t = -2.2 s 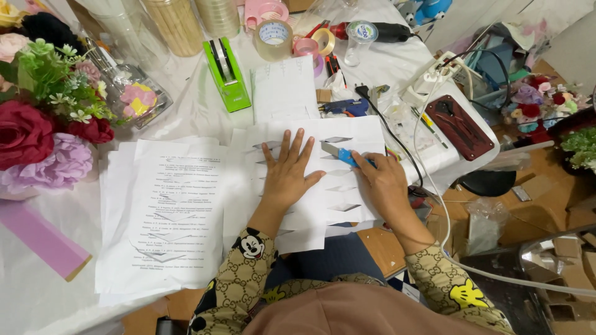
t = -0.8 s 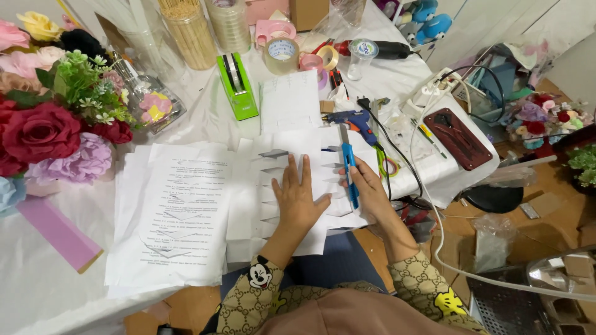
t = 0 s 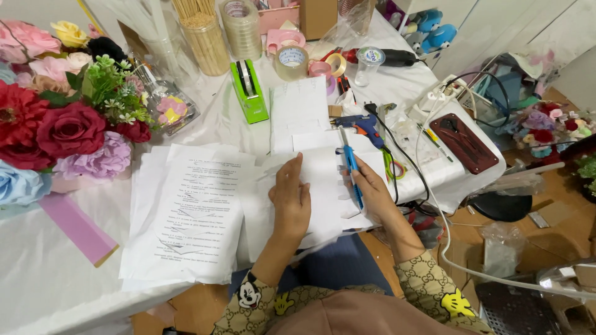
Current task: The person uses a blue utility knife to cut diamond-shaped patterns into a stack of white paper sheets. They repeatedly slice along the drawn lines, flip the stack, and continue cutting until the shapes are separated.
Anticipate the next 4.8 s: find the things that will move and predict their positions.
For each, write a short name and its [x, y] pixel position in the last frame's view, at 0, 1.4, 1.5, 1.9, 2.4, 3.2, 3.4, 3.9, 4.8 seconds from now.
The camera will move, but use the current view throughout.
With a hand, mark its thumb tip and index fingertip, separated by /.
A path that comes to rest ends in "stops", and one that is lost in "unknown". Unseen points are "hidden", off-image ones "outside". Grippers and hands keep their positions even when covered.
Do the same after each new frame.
blue utility knife: [352, 167] hidden hidden hidden hidden [331, 187] stops
white paper sheet with diamond cutouts: [303, 197] [307, 195] [308, 195] [326, 198] [333, 217] [333, 224] [331, 220] [320, 179] [195, 212]
left hand: [304, 186]/[299, 157] [308, 202]/[311, 184] [310, 201]/[315, 187] [328, 200]/[300, 173] [329, 195]/[328, 182] [329, 200]/[328, 198] [317, 200]/[307, 192] [267, 253]/[242, 207] [152, 248]/[111, 236]
right hand: [356, 171]/[352, 155] [345, 183]/[342, 170] [349, 181]/[354, 164] [347, 192]/[349, 177] [340, 198]/[340, 188] [348, 211]/[343, 206] [372, 213]/[365, 204] [355, 169]/[357, 167] [255, 205]/[261, 178]

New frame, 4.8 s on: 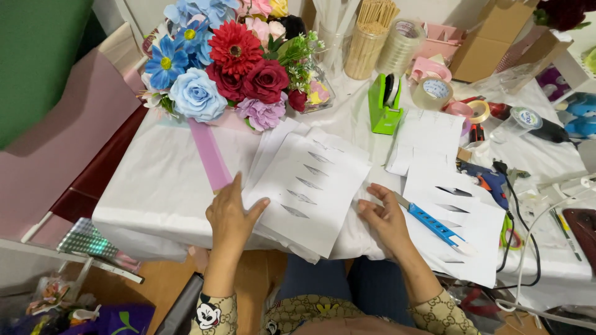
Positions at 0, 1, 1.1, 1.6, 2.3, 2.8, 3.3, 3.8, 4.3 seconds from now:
blue utility knife: [433, 224] [433, 224] [433, 224] [440, 220] [494, 226] [426, 223] [432, 224] [437, 224] [437, 224]
white paper sheet with diamond cutouts: [310, 189] [290, 182] [290, 182] [290, 182] [290, 182] [290, 182] [290, 182] [290, 182] hidden
white paper sheet with diamond cutouts: [453, 226] [453, 226] [453, 226] [453, 226] [445, 217] [398, 198] [409, 206] [332, 192] [293, 193]
left hand: [268, 202]/[239, 177] [283, 217]/[267, 185] [292, 215]/[280, 192] [402, 259]/[424, 247] [397, 234]/[408, 233] [343, 164]/[360, 170] [360, 180]/[373, 183] [273, 209]/[277, 208] [239, 218]/[244, 223]
right hand: [363, 207]/[375, 186] [342, 214]/[343, 186] [377, 216]/[377, 193] [451, 233]/[454, 217] [505, 237]/[516, 223] [434, 228]/[435, 217] [423, 219]/[433, 232] [390, 152]/[386, 153] [342, 170]/[334, 168]

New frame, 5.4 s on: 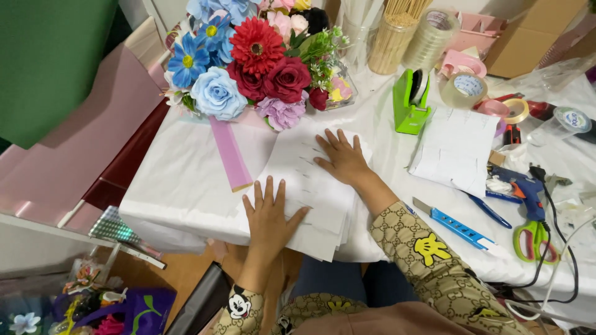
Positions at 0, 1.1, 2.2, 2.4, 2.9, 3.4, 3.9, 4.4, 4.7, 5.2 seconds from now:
blue utility knife: [456, 226] [456, 226] [456, 226] [440, 226] [488, 256] [507, 264] [498, 261] [484, 254] [478, 253] [478, 245]
white paper sheet with diamond cutouts: [309, 191] [315, 185] [307, 176] stops
white paper-wrapped packet: [454, 149] [454, 149] [454, 149] [454, 149] [459, 147] [456, 146] [437, 155] [435, 228] [424, 229] [427, 230]
left hand: [307, 209]/[282, 183] [294, 244]/[265, 181] [290, 226]/[275, 188] [348, 221]/[343, 204] [450, 192]/[465, 170] [444, 181]/[475, 164] [411, 167]/[406, 163] [397, 215]/[398, 202] [404, 191]/[397, 169] [388, 242]/[391, 218]
right hand: [315, 159]/[316, 138] [365, 175]/[386, 154] [437, 191]/[436, 174] [462, 238]/[471, 216] [535, 279]/[531, 256] [559, 292]/[552, 270] [547, 294]/[537, 271] [520, 282]/[513, 260] [509, 278]/[506, 257] [499, 270]/[503, 245]

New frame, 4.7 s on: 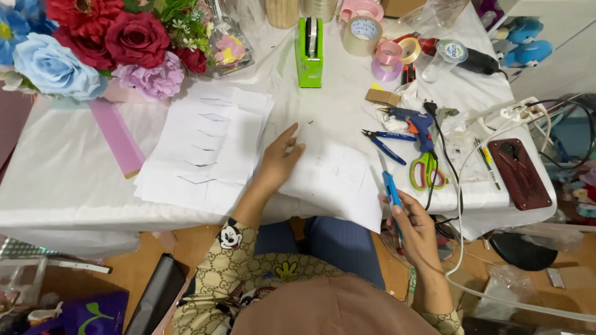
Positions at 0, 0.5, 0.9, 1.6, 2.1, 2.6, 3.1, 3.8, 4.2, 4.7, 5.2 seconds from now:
blue utility knife: [392, 192] [387, 185] [384, 208] [364, 206] [350, 218] [351, 213] [353, 209] [382, 198] [399, 187] [387, 176] [396, 186]
white paper-wrapped packet: [328, 179] [329, 179] [333, 176] [328, 150] [337, 142] [342, 140] [344, 139] [339, 143] [329, 161] [324, 163] [325, 165]
left hand: [301, 145]/[295, 125] [297, 198]/[295, 175] [292, 198]/[293, 180] [306, 196]/[307, 187] [321, 188]/[320, 182] [318, 188]/[327, 181] [321, 186]/[330, 179] [312, 191]/[320, 184] [315, 219]/[309, 207] [293, 201]/[296, 183] [273, 148]/[278, 144]
right hand: [395, 208]/[394, 190] [385, 203]/[386, 179] [376, 221]/[385, 199] [358, 220]/[365, 196] [348, 228]/[351, 207] [351, 226]/[354, 207] [356, 219]/[356, 201] [382, 209]/[389, 188] [397, 199]/[406, 181] [377, 186]/[388, 170] [391, 196]/[393, 179]

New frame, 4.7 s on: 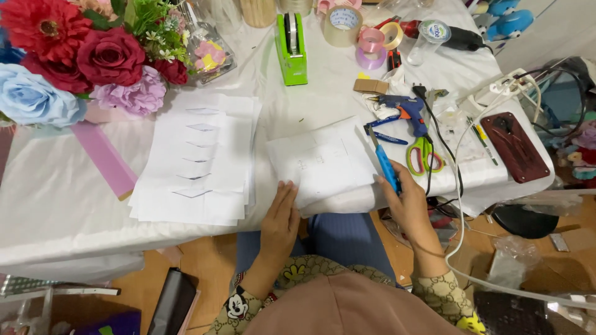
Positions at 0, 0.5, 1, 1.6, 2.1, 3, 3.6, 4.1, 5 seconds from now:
blue utility knife: [386, 167] [397, 176] [388, 141] [372, 178] [347, 159] [341, 155] [337, 155] [340, 155] [367, 148]
white paper-wrapped packet: [322, 163] [323, 164] [321, 158] [312, 168] [311, 168] [310, 168] [307, 167] [308, 167] [311, 163]
left hand: [295, 204]/[296, 186] [268, 154]/[273, 149] [346, 206]/[358, 183] [313, 142]/[316, 121] [315, 132]/[315, 120] [315, 133]/[315, 120] [315, 132]/[314, 120] [314, 132]/[314, 120] [314, 136]/[304, 113]
right hand: [378, 179]/[387, 162] [393, 188]/[393, 170] [383, 152]/[383, 144] [371, 191]/[371, 166] [357, 175]/[348, 155] [349, 173]/[345, 155] [345, 174]/[343, 156] [348, 174]/[346, 156] [367, 159]/[366, 139]

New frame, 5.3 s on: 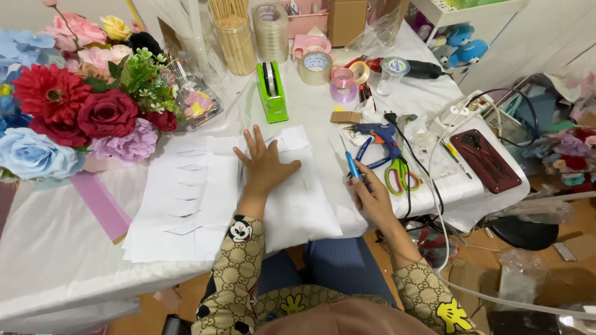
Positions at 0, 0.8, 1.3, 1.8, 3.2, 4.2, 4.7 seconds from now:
blue utility knife: [353, 167] [351, 169] [341, 222] [347, 205] [330, 213] [323, 211] [320, 208]
white paper-wrapped packet: [293, 188] [288, 190] [296, 181] [291, 169] stops
left hand: [301, 163]/[274, 142] [297, 245]/[277, 215] [278, 220]/[269, 184] [301, 216]/[294, 205] [290, 213]/[288, 205] [291, 216]/[295, 211] [291, 217]/[294, 211]
right hand: [357, 179]/[356, 161] [352, 180]/[351, 164] [348, 226]/[345, 207] [349, 215]/[343, 198] [342, 219]/[327, 209] [334, 220]/[324, 209] [331, 214]/[321, 207]

